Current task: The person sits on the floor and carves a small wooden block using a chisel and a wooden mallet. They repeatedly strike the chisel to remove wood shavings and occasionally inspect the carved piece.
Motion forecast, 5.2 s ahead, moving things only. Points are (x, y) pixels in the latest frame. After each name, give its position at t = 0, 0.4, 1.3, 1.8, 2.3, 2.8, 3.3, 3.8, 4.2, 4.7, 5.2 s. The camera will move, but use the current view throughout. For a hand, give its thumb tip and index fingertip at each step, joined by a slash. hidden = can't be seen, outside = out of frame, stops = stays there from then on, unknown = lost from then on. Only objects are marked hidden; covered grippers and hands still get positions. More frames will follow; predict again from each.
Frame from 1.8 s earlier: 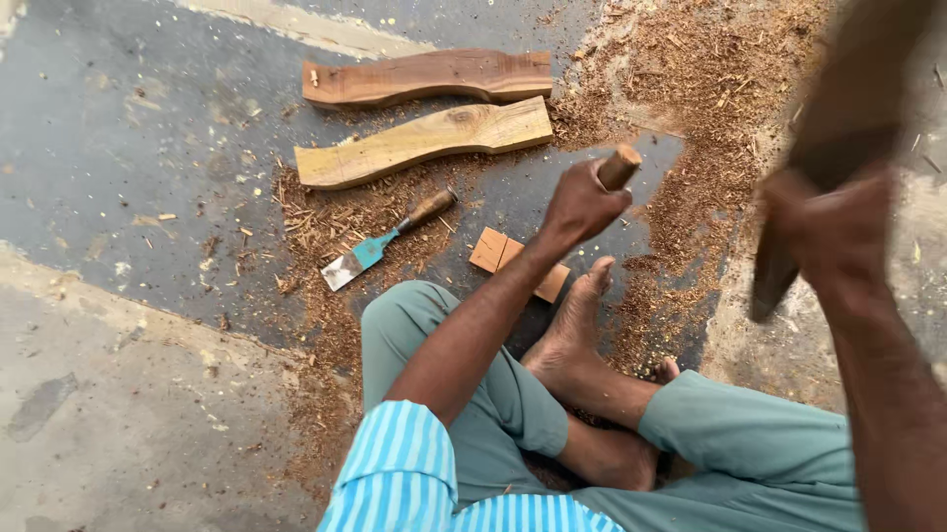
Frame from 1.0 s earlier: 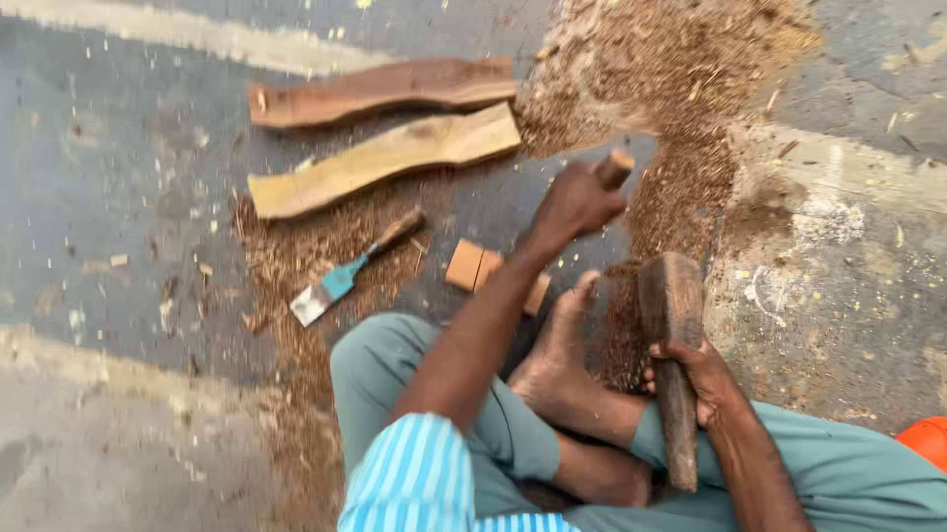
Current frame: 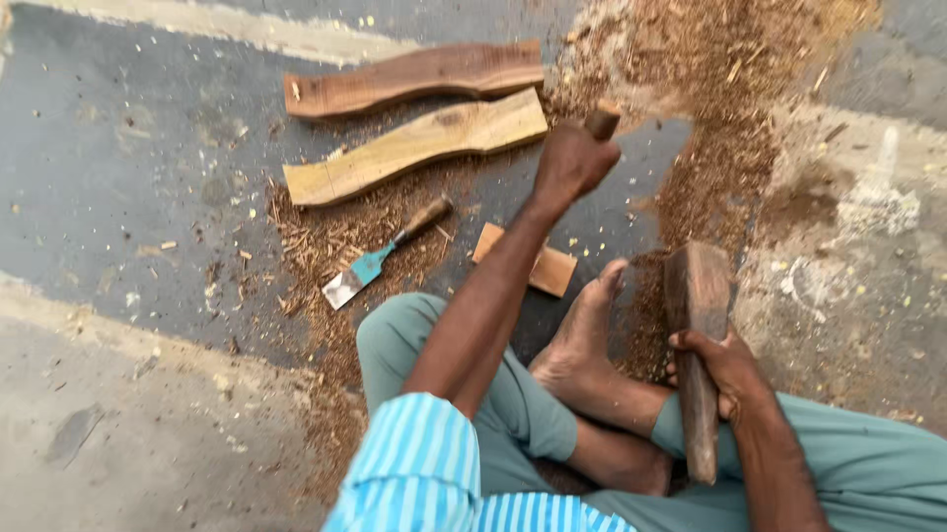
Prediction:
wooden mallet: (698, 340) (698, 342) (682, 330) (697, 324) (787, 301) (660, 288) (716, 233) (725, 350) (734, 353) (759, 347) (857, 120)
narrow chisel with round wooden handle: (587, 140) (543, 140) (535, 233) (537, 238) (519, 231) (541, 271) (546, 274) (510, 380) (535, 308) (580, 237) (597, 214)
left hand: (618, 158)/(613, 141) (564, 152)/(552, 147) (570, 242)/(547, 228) (579, 244)/(562, 240) (556, 233)/(543, 230) (587, 285)/(583, 263) (584, 277)/(574, 251) (525, 425)/(523, 412) (596, 309)/(571, 284) (633, 220)/(612, 219) (645, 199)/(620, 197)
right hand: (682, 337)/(698, 317) (667, 339)/(683, 315) (630, 282)/(682, 236) (674, 325)/(689, 307) (730, 356)/(773, 285) (683, 326)/(664, 232) (702, 302)/(744, 185) (705, 363)/(732, 313) (707, 368)/(737, 325) (736, 365)/(775, 314) (732, 236)/(774, 95)

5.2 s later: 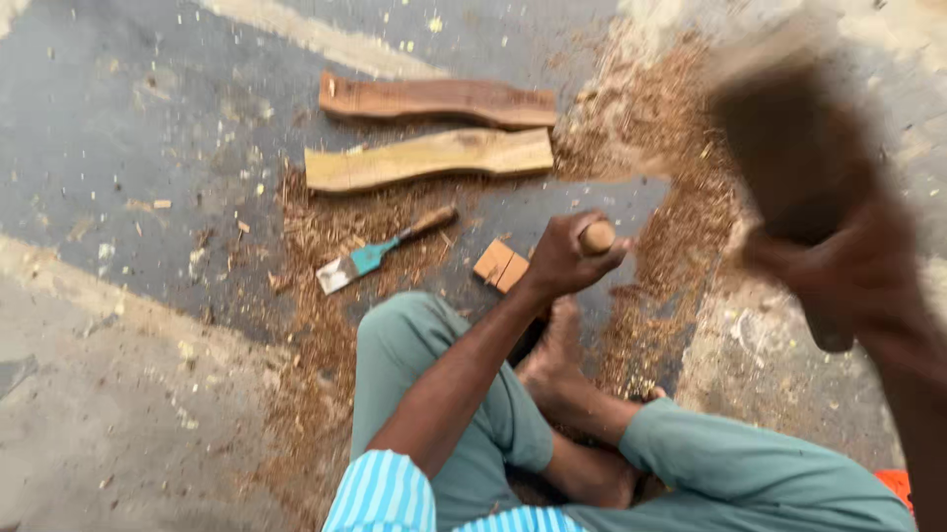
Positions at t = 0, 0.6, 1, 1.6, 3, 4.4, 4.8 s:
wooden mallet: (799, 185) (716, 342) (697, 390) (821, 312) (895, 308) (755, 296) (685, 231)
narrow chisel with round wooden handle: (584, 247) (611, 199) (601, 155) (582, 282) (588, 244) (608, 208) (580, 239)
left hand: (627, 239)/(606, 236) (631, 204)/(623, 211) (627, 171)/(612, 177) (628, 271)/(610, 266) (620, 237)/(609, 234) (633, 202)/(627, 200) (621, 212)/(615, 223)
right hand: (704, 264)/(742, 160) (690, 362)/(726, 315) (682, 396)/(694, 370) (758, 349)/(775, 329) (823, 280)/(905, 224) (728, 304)/(770, 260) (684, 293)/(708, 206)

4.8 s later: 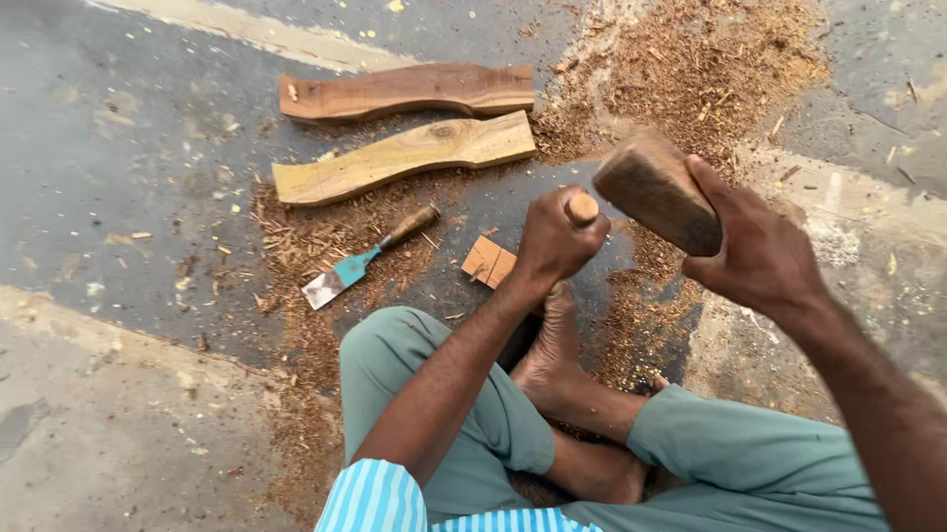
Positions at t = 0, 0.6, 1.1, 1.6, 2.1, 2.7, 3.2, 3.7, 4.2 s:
wooden mallet: (681, 207) (669, 339) (672, 343) (692, 311) (753, 227) (717, 304) (680, 361) stops
narrow chisel with round wooden handle: (571, 222) (593, 175) (529, 200) (525, 284) (536, 261) (590, 165) (516, 353) (486, 248) (486, 264)
left hand: (612, 189)/(607, 201) (605, 176)/(602, 184) (578, 169)/(566, 179) (570, 282)/(547, 280) (577, 267)/(562, 257) (632, 168)/(616, 182) (535, 372)/(534, 350) (553, 242)/(512, 218) (531, 246)/(517, 251)
right hand: (683, 275)/(705, 177) (655, 338)/(661, 319) (655, 345)/(668, 323) (669, 326)/(701, 274) (711, 309)/(772, 180) (684, 328)/(740, 252) (659, 368)/(681, 328) (662, 366)/(673, 335) (659, 364)/(671, 332)

